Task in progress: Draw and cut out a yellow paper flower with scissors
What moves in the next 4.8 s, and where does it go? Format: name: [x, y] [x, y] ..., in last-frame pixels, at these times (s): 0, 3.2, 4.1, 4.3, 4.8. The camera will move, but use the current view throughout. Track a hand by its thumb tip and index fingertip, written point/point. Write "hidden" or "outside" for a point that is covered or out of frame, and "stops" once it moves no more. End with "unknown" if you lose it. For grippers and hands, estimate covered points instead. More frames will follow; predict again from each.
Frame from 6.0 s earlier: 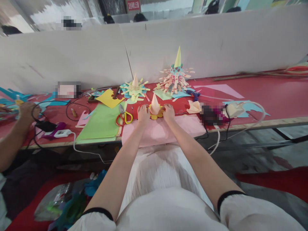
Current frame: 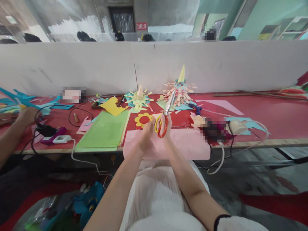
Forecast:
red and yellow scissors: [165, 117] [167, 128] stops
right hand: [161, 114]/[160, 114] [163, 123]/[162, 127] [164, 122]/[162, 125] [164, 122]/[162, 125] [161, 123]/[161, 127]

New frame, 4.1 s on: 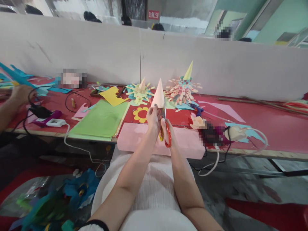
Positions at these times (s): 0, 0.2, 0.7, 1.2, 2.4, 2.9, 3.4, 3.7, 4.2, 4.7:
pale pink paper cone: [159, 96] [159, 96] [157, 96] [162, 96] [160, 98] [162, 97] [161, 95] [151, 91] [145, 92] [156, 94]
left hand: [156, 105]/[156, 110] [156, 105]/[155, 110] [154, 105]/[154, 108] [162, 105]/[160, 110] [159, 106]/[157, 110] [161, 106]/[160, 109] [159, 105]/[158, 107] [150, 102]/[152, 102] [144, 103]/[146, 99] [153, 103]/[153, 103]

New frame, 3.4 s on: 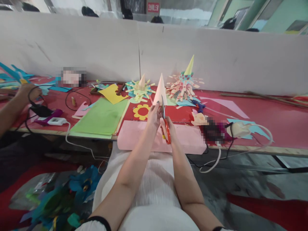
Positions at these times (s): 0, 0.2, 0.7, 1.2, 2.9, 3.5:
pale pink paper cone: [160, 92] [150, 87] [144, 89] [155, 91] [157, 93] [151, 94]
left hand: [159, 102]/[158, 104] [149, 99]/[151, 99] [143, 100]/[145, 96] [152, 100]/[153, 100] [155, 101]/[157, 101] [150, 103]/[150, 102]

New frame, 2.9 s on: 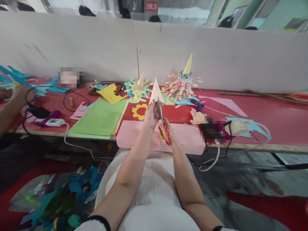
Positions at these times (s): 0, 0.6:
left hand: [154, 100]/[156, 101] [149, 102]/[148, 102]

